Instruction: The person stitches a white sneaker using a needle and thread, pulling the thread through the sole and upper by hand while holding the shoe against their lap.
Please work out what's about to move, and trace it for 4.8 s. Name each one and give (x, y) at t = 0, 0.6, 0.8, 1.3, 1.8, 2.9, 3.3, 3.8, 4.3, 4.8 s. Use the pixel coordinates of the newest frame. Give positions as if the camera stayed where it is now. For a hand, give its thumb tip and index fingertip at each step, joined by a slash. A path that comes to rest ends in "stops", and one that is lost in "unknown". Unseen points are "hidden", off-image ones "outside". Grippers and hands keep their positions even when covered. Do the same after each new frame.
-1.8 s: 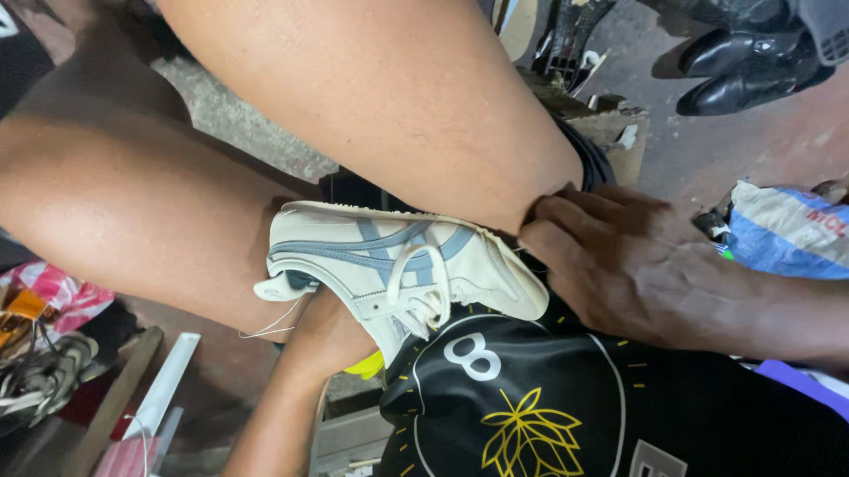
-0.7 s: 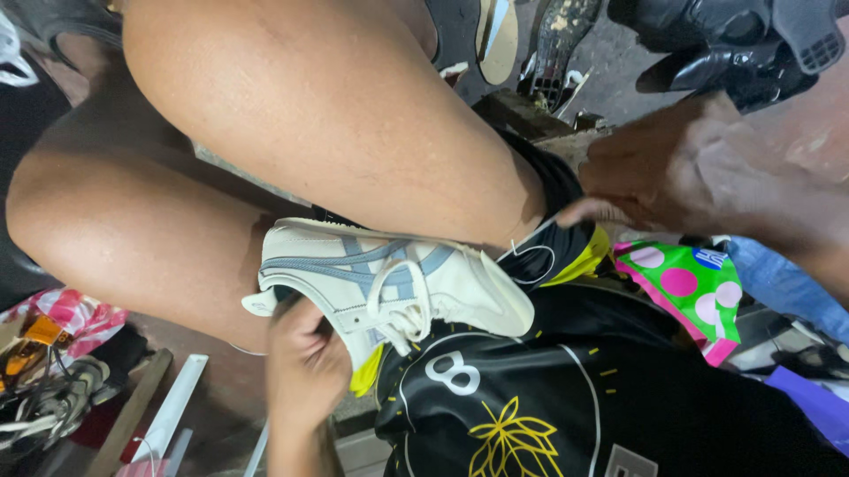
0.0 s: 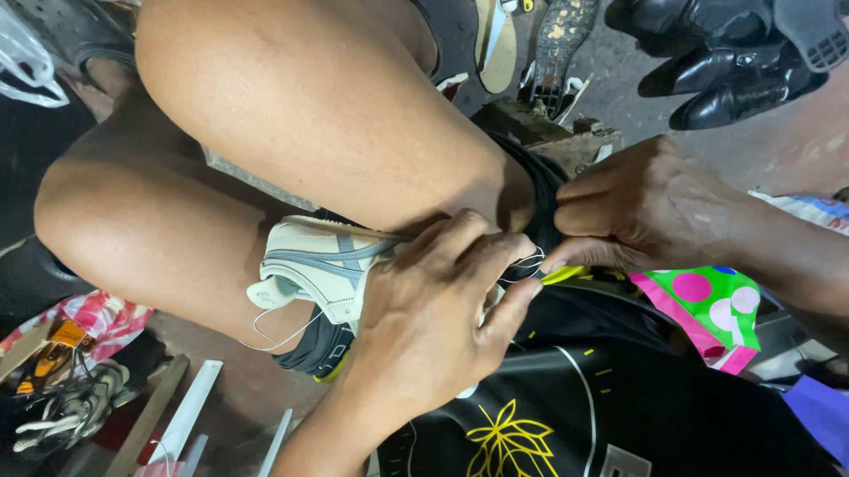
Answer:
white sneaker with blue-grey stripes: (371, 276) (364, 275) (360, 278) (345, 274) (338, 269) (349, 271) (338, 269) (326, 268) (370, 282) (382, 288)
brass-handled stitching awl: (550, 258) (533, 249) hidden hidden hidden (534, 269) (532, 263) (529, 256) (526, 248) (535, 252)
white sewing thread: (528, 262) (521, 258) (505, 266) (484, 279) (455, 288) (467, 277) (484, 233) (482, 271) (511, 255) (524, 253)
left hand: (528, 277)/(523, 236) (508, 268)/(498, 247) (489, 259)/(479, 244) (436, 310)/(443, 275) (402, 302)/(417, 269) (502, 318)/(464, 182) (500, 306)/(431, 160) (425, 295)/(403, 231) (336, 305)/(351, 290) (381, 317)/(386, 296)
right hand: (550, 274)/(601, 222) (541, 274)/(558, 237) (530, 316)/(531, 273) (531, 297)/(532, 296) (536, 290)/(527, 297) (500, 271)/(495, 269) (628, 161)/(595, 110) (519, 281)/(468, 231) (492, 305)/(462, 235) (498, 304)/(474, 246)

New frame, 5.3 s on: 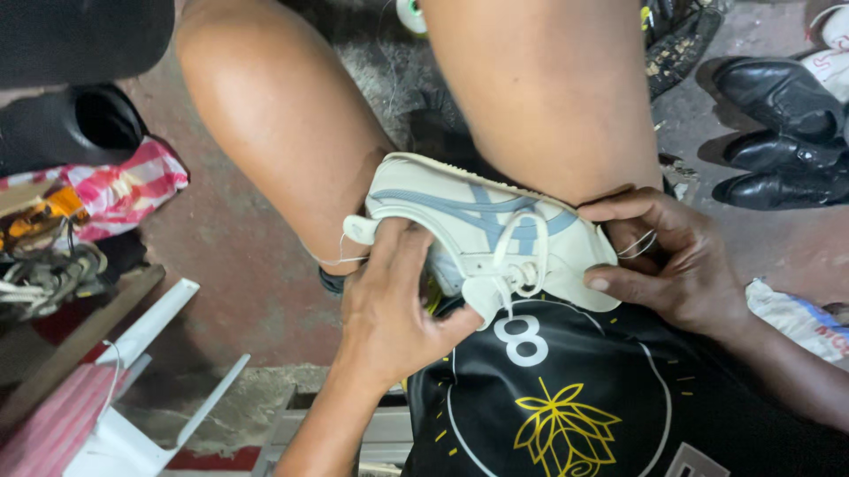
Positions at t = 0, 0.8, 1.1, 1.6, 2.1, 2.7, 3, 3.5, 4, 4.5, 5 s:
white sneaker with blue-grey stripes: (484, 236) (488, 228) (478, 235) (478, 232) (481, 229) (481, 228) (477, 229) (466, 230) (468, 243) (459, 263) (459, 233)
brass-handled stitching awl: hidden hidden hidden hidden (635, 252) (631, 255) (629, 266) (609, 259) (710, 197) (639, 203) (640, 260)
white sewing thread: (637, 245) (648, 245) (626, 253) (612, 255) (283, 230) (593, 250) (566, 264) (546, 270) (588, 265) (644, 182) (619, 184)
left hand: (474, 299)/(428, 223) (451, 272)/(408, 295) (376, 244)/(382, 270) (403, 280)/(358, 295) (219, 237)/(204, 236) (441, 265)/(442, 237) (425, 257)/(435, 247) (410, 251)/(402, 258) (454, 280)/(456, 249) (424, 297)/(430, 280) (474, 343)/(461, 284)
right hand: (589, 282)/(589, 219) (600, 281)/(603, 214) (581, 295)/(579, 227) (579, 291)/(577, 231) (582, 291)/(581, 228) (577, 293)/(574, 228) (585, 313)/(569, 213) (586, 307)/(568, 224) (699, 203)/(681, 236) (621, 205)/(632, 241) (661, 213)/(617, 273)

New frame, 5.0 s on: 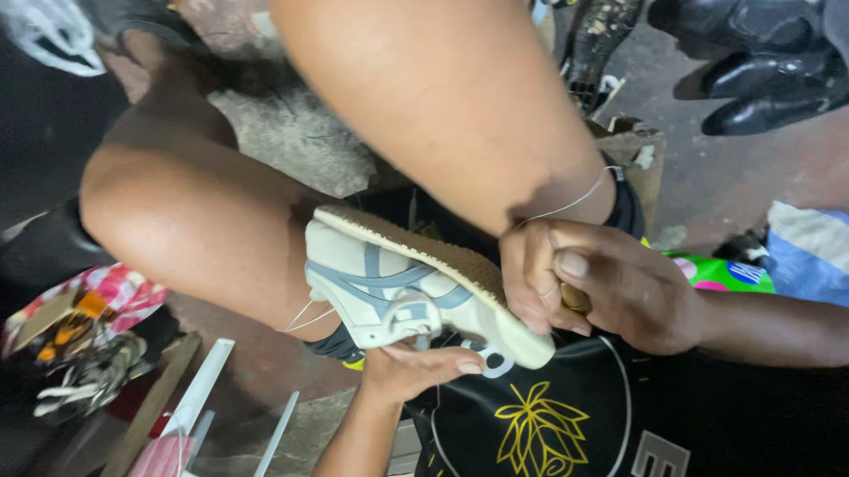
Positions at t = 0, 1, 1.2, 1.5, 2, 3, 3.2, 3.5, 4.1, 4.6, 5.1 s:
white sneaker with blue-grey stripes: (418, 289) (397, 298) (397, 294) (391, 278) (403, 272) (419, 263) (419, 258) (419, 256) (424, 272) (415, 265) (417, 275)
brass-handled stitching awl: (573, 294) hidden hidden hidden hidden hidden hidden hidden (541, 262) (590, 247) (590, 247)
white sewing thread: (568, 203) (321, 312) (321, 312) (321, 312) (321, 312) (321, 312) (321, 312) (321, 312) (321, 312) (342, 320) (318, 328)
left hand: (472, 372)/(450, 317) (415, 388)/(388, 251) (425, 385)/(374, 251) (442, 365)/(382, 258) (489, 338)/(468, 293) (509, 308)/(501, 289) (508, 302)/(494, 279) (510, 299)/(490, 272) (389, 350)/(407, 303) (265, 345)/(281, 342) (416, 306)/(400, 295)
right hand: (577, 253)/(562, 305) (528, 395)/(470, 378) (528, 387)/(474, 364) (545, 371)/(490, 339) (565, 316)/(519, 290) (566, 296)/(532, 276) (557, 297)/(520, 269) (544, 282)/(539, 267) (553, 291)/(522, 253) (490, 341)/(481, 341) (495, 341)/(486, 342)

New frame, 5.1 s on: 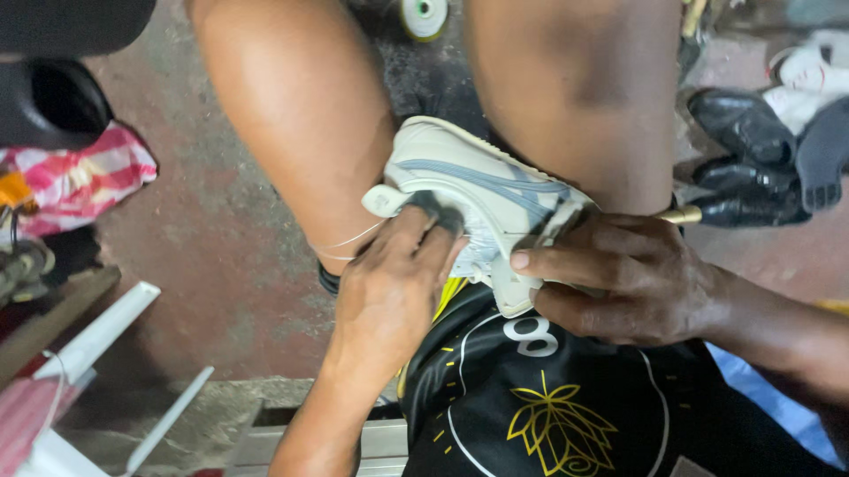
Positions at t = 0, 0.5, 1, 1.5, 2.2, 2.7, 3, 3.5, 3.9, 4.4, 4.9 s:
white sneaker with blue-grey stripes: (480, 209) (484, 209) (480, 216) (461, 221) (451, 221) (449, 222) (450, 218) (452, 220) (471, 220) (514, 188) (535, 184)
brass-handled stitching awl: (674, 216) (674, 216) (625, 238) (607, 231) (606, 223) (597, 223) (600, 227) (605, 231) (608, 234) (645, 259) (690, 247)
white sewing thread: (348, 244) (355, 231) (353, 225) (349, 218) (349, 221) (346, 225) (349, 224) (348, 216) (602, 235) (674, 232) (649, 236)
left hand: (467, 245)/(451, 229) (460, 248)/(470, 245) (482, 244)/(486, 200) (474, 247)/(475, 215) (468, 255)/(471, 223) (469, 258)/(468, 223) (473, 249)/(473, 221) (465, 250)/(462, 213) (472, 245)/(473, 217) (654, 281)/(660, 237) (602, 252)/(618, 230)
right hand: (546, 297)/(547, 292) (534, 327)/(543, 316) (638, 266)/(631, 233) (628, 266)/(601, 245) (627, 277)/(615, 238) (621, 266)/(610, 233) (610, 264)/(605, 225) (604, 261)/(609, 244) (610, 246)/(657, 231) (649, 273)/(692, 254) (627, 258)/(610, 220)

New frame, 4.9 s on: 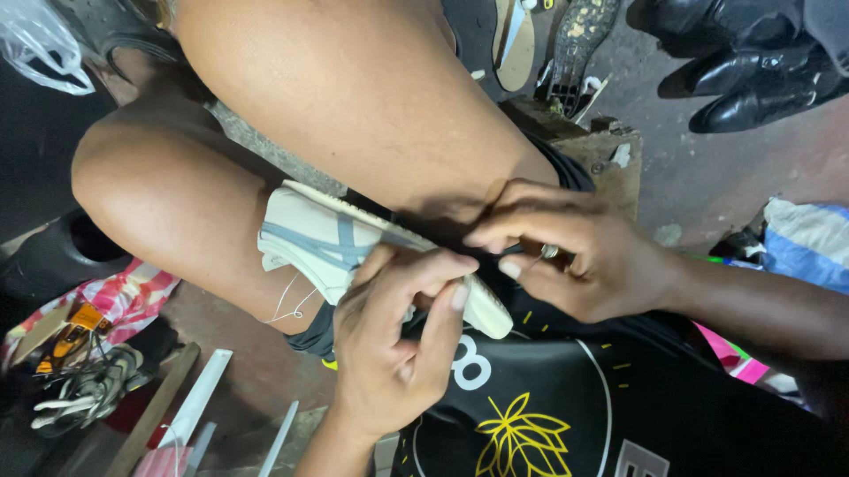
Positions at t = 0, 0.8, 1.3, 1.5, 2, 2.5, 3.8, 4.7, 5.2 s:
white sneaker with blue-grey stripes: (365, 254) (374, 262) (367, 258) (376, 256) (375, 245) (372, 251) (384, 274) (414, 274) (436, 238)
brass-handled stitching awl: (547, 250) (520, 303) (504, 336) (534, 293) (549, 288) (543, 262) (523, 268) (553, 237) hidden
white sewing thread: (475, 269) (422, 358) (426, 346) (453, 319) (483, 323) (468, 280) (481, 288) (561, 230) (569, 214)
left hand: (451, 290)/(449, 271) (397, 380)/(396, 370) (400, 377)/(406, 364) (408, 369)/(424, 361) (486, 337)/(462, 254) (496, 334)/(437, 225) (283, 302)/(288, 283) (416, 342)/(370, 323) (330, 322)/(314, 306)
right hand: (506, 271)/(473, 244) (480, 304)/(470, 289) (485, 314)/(478, 299) (519, 322)/(513, 312) (530, 327)/(532, 321) (498, 258)/(506, 246) (504, 360)/(449, 243) (534, 296)/(499, 226) (546, 273)/(516, 202)

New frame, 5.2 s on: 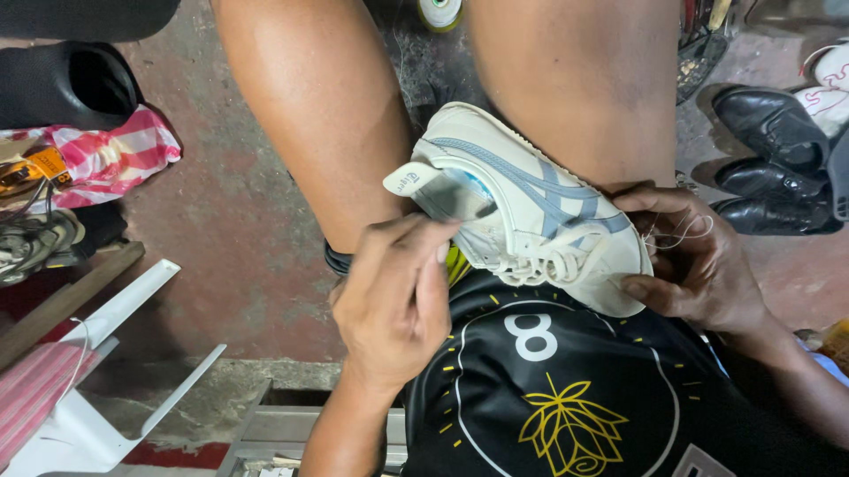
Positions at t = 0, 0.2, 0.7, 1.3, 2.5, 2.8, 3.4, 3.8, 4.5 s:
white sneaker with blue-grey stripes: (521, 212) (514, 213) (501, 227) (504, 220) (514, 232) (518, 227) (493, 230) (480, 238) (492, 246)
brass-handled stitching awl: hidden hidden hidden (654, 260) (651, 270) (654, 270) (694, 264) (722, 260) (719, 187)
white sewing thread: (678, 233) (672, 230) (654, 240) (639, 257) (638, 270) (642, 264) (624, 253) (609, 268) (626, 269)
left hand: (440, 243)/(447, 216) (461, 232)/(475, 192) (472, 254)/(475, 234) (437, 236)/(456, 243) (440, 237)/(448, 223) (457, 264)/(468, 246) (473, 246)/(467, 241) (459, 255)/(446, 240) (466, 260)/(462, 250)
right hand: (624, 282)/(623, 205) (617, 282)/(615, 204) (599, 299)/(590, 220) (594, 317)/(581, 229) (596, 307)/(598, 230) (598, 306)/(593, 227) (671, 345)/(662, 184) (662, 262)/(657, 272) (746, 201)/(713, 238)

